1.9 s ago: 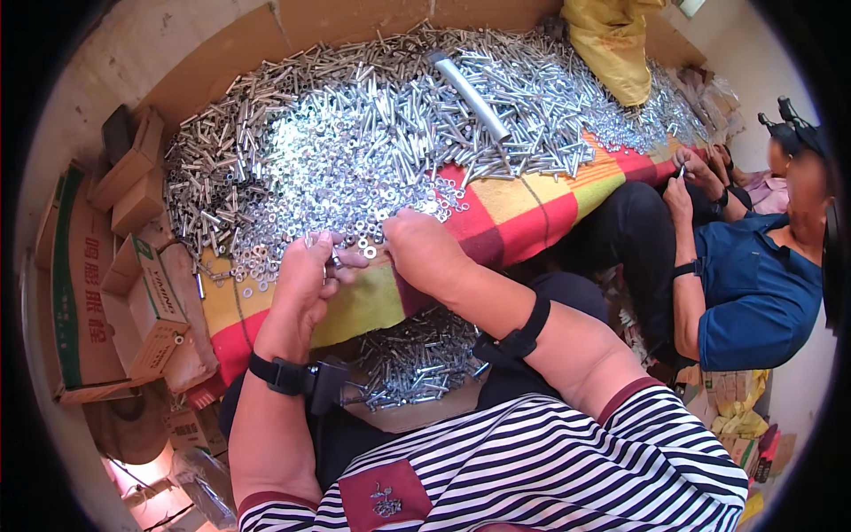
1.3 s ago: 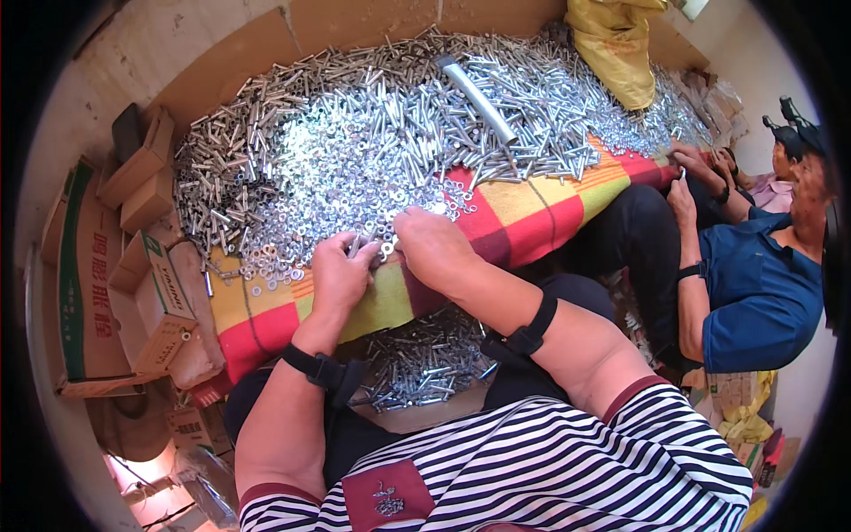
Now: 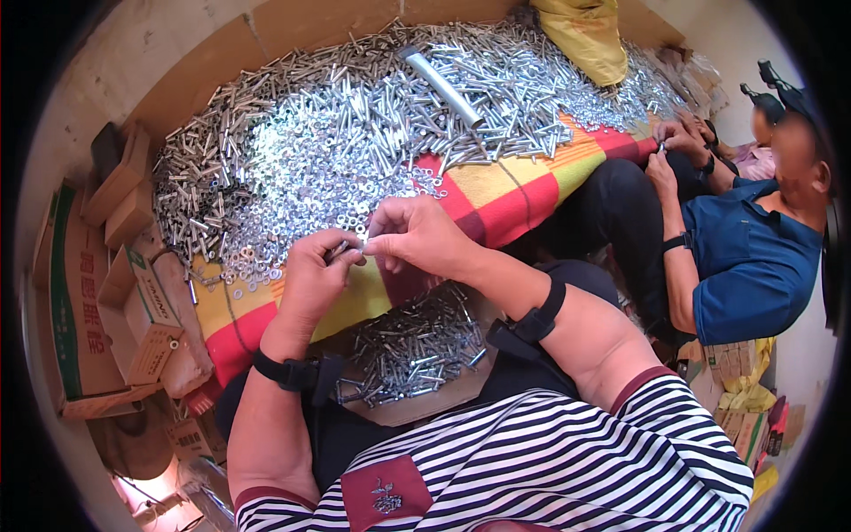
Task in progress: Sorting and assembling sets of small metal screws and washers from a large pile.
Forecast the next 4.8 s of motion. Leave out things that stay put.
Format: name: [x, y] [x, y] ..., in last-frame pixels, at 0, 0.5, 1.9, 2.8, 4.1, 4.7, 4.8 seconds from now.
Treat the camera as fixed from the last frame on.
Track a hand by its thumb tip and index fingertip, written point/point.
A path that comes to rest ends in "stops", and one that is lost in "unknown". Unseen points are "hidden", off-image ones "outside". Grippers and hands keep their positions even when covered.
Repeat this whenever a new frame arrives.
silver sleeve bolt: [338, 250] [339, 247] [345, 241] [334, 243] [338, 245] [306, 246] [314, 247]
silver sleeve bolt with nut: [360, 247] [363, 242] [371, 235] hidden [357, 237] [323, 251] [332, 252]
left hand: [357, 254]/[361, 249] [359, 251]/[364, 246] [365, 240]/[368, 239] [361, 243]/[363, 240] [357, 247]/[358, 244] [325, 246]/[328, 244] [328, 248]/[331, 247]
right hand: [368, 243]/[377, 242] [368, 231]/[369, 237] [385, 217]/[377, 215] [392, 175]/[356, 187] [370, 224]/[373, 225] [366, 249]/[379, 239] [375, 245]/[383, 237]

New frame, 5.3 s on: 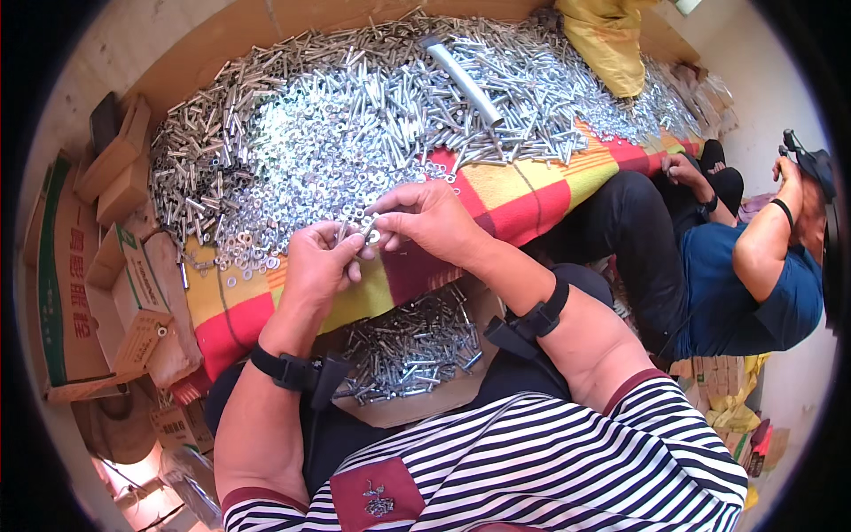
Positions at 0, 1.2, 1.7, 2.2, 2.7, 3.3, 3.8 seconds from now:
silver sleeve bolt: [342, 234] [363, 273] [323, 256] [329, 237] [357, 238] [337, 236] [361, 236]
silver sleeve bolt with nut: [368, 231] [391, 317] hidden hidden hidden hidden hidden
left hand: [362, 234]/[363, 237] [375, 279]/[375, 286] [327, 235]/[337, 244] [330, 228]/[335, 235] [352, 244]/[355, 244] [336, 241]/[341, 238] [353, 235]/[360, 239]
right hand: [382, 218]/[373, 213] [392, 219]/[390, 217] [394, 213]/[395, 211] [381, 240]/[383, 236] [382, 228]/[382, 225] [380, 212]/[382, 214] [382, 214]/[385, 210]

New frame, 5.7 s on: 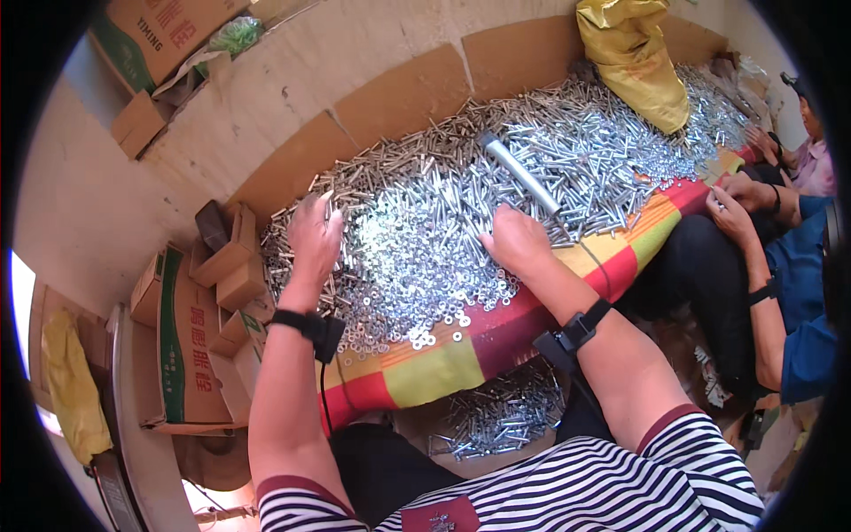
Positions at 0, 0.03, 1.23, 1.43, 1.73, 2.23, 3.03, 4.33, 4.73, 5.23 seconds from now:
handful of metal sleeves and bolts: hidden hidden hidden [368, 277] [410, 312] [425, 318] [445, 332] [440, 314] [419, 289] [421, 293]
silver bolt: hidden hidden hidden [474, 259] [460, 282] [456, 284] [451, 330] hidden hidden hidden
left hand: [338, 217]/[332, 195] [340, 214]/[332, 194] [411, 270]/[406, 257] [381, 282]/[381, 267] [407, 312]/[423, 305] [423, 312]/[435, 312] [431, 311]/[439, 319] [439, 304]/[441, 308] [438, 289]/[436, 288] [442, 289]/[434, 295]
right hand: [484, 236]/[505, 223] [491, 235]/[507, 223] [466, 264]/[477, 264] [465, 261]/[465, 263] [460, 283]/[454, 280] [466, 283]/[459, 279] [462, 330]/[453, 313] [455, 314]/[463, 305] [477, 258]/[488, 256] [481, 261]/[487, 258]

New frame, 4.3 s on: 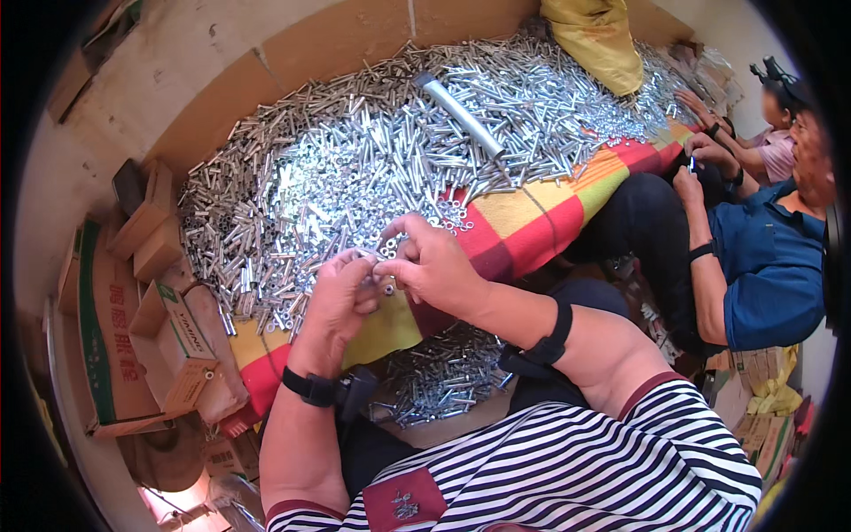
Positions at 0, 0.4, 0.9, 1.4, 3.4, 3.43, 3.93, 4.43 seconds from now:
handful of metal sleeves and bolts: [368, 266] [345, 240] [347, 245] [325, 251] [344, 272] [338, 271] [336, 257] [335, 260]
left hand: [367, 254]/[369, 259] [366, 239]/[364, 239] [370, 239]/[361, 246] [323, 236]/[329, 244] [334, 240]/[343, 256] [327, 240]/[336, 255] [338, 257]/[328, 250] [354, 253]/[359, 256]
right hand: [386, 264]/[395, 255] [409, 204]/[421, 203] [414, 208]/[420, 204] [395, 210]/[407, 207] [375, 229]/[392, 230] [380, 218]/[396, 218] [389, 204]/[398, 200] [390, 210]/[387, 217]

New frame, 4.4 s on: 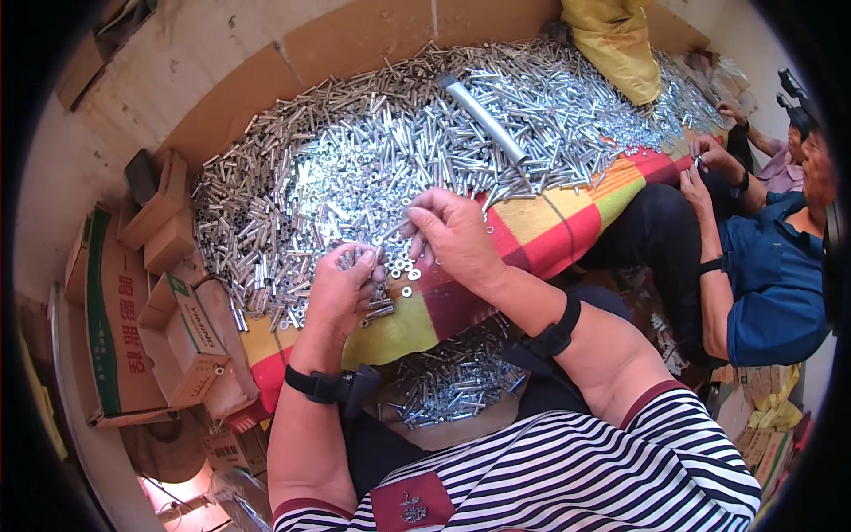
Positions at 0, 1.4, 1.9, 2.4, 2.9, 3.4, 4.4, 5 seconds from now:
handful of metal sleeves and bolts: [354, 259] [351, 260] [367, 276] [341, 247] [360, 260] [354, 260] [350, 274] [335, 281]
silver bolt: hidden [408, 217] [378, 269] hidden hidden hidden hidden hidden
silver bolt: hidden hidden hidden hidden [412, 213] [399, 238] hidden hidden
left hand: [374, 253]/[378, 256] [370, 260]/[370, 257] [365, 254]/[367, 262] [361, 246]/[343, 258] [383, 258]/[384, 255] [379, 255]/[380, 251] [358, 282]/[344, 275] [339, 256]/[341, 258]
right hand: [413, 211]/[409, 218] [418, 212]/[413, 212] [382, 284]/[388, 288] [462, 194]/[458, 189] [422, 206]/[422, 212] [413, 222]/[415, 235] [415, 210]/[423, 204] [393, 290]/[389, 276]

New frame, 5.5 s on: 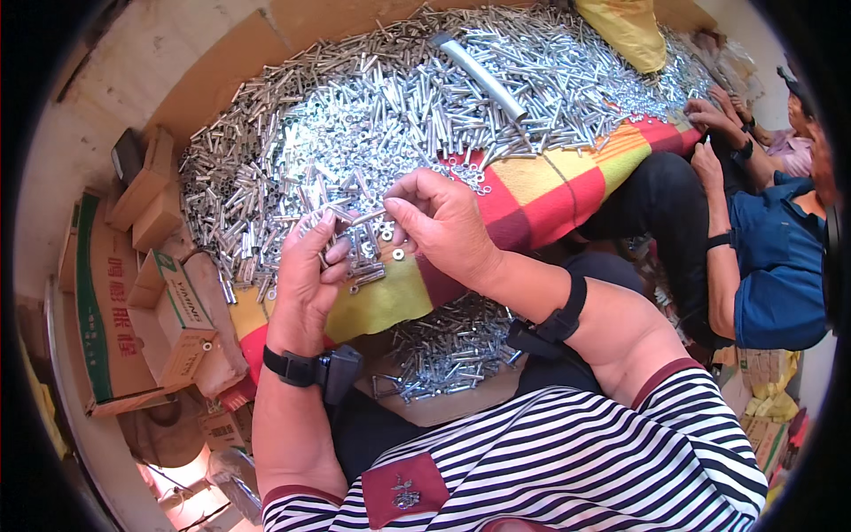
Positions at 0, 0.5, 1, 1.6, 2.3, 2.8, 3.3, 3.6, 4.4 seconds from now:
handful of metal sleeves and bolts: [320, 237] [321, 242] [340, 232] [333, 234] [311, 232] [342, 233] [343, 235] [359, 252] [360, 231]
silver bolt: [367, 217] [343, 255] hidden hidden hidden hidden hidden hidden hidden
silver bolt: hidden hidden [388, 205] [389, 229] hidden hidden hidden hidden hidden
silver bolt: hidden hidden hidden hidden hidden [397, 191] [379, 234] hidden hidden
left hand: [327, 215]/[336, 216] [311, 211]/[326, 210] [370, 225]/[368, 234] [356, 224]/[353, 234] [333, 220]/[330, 226] [367, 233]/[360, 231] [366, 228]/[365, 230] [353, 215]/[358, 230] [376, 236]/[351, 239]
right hand: [389, 212]/[389, 205] [380, 265]/[367, 254] [401, 179]/[403, 191] [388, 209]/[392, 216] [489, 165]/[485, 164] [417, 186]/[417, 185] [390, 235]/[399, 240] [445, 181]/[447, 180] [404, 229]/[408, 217]

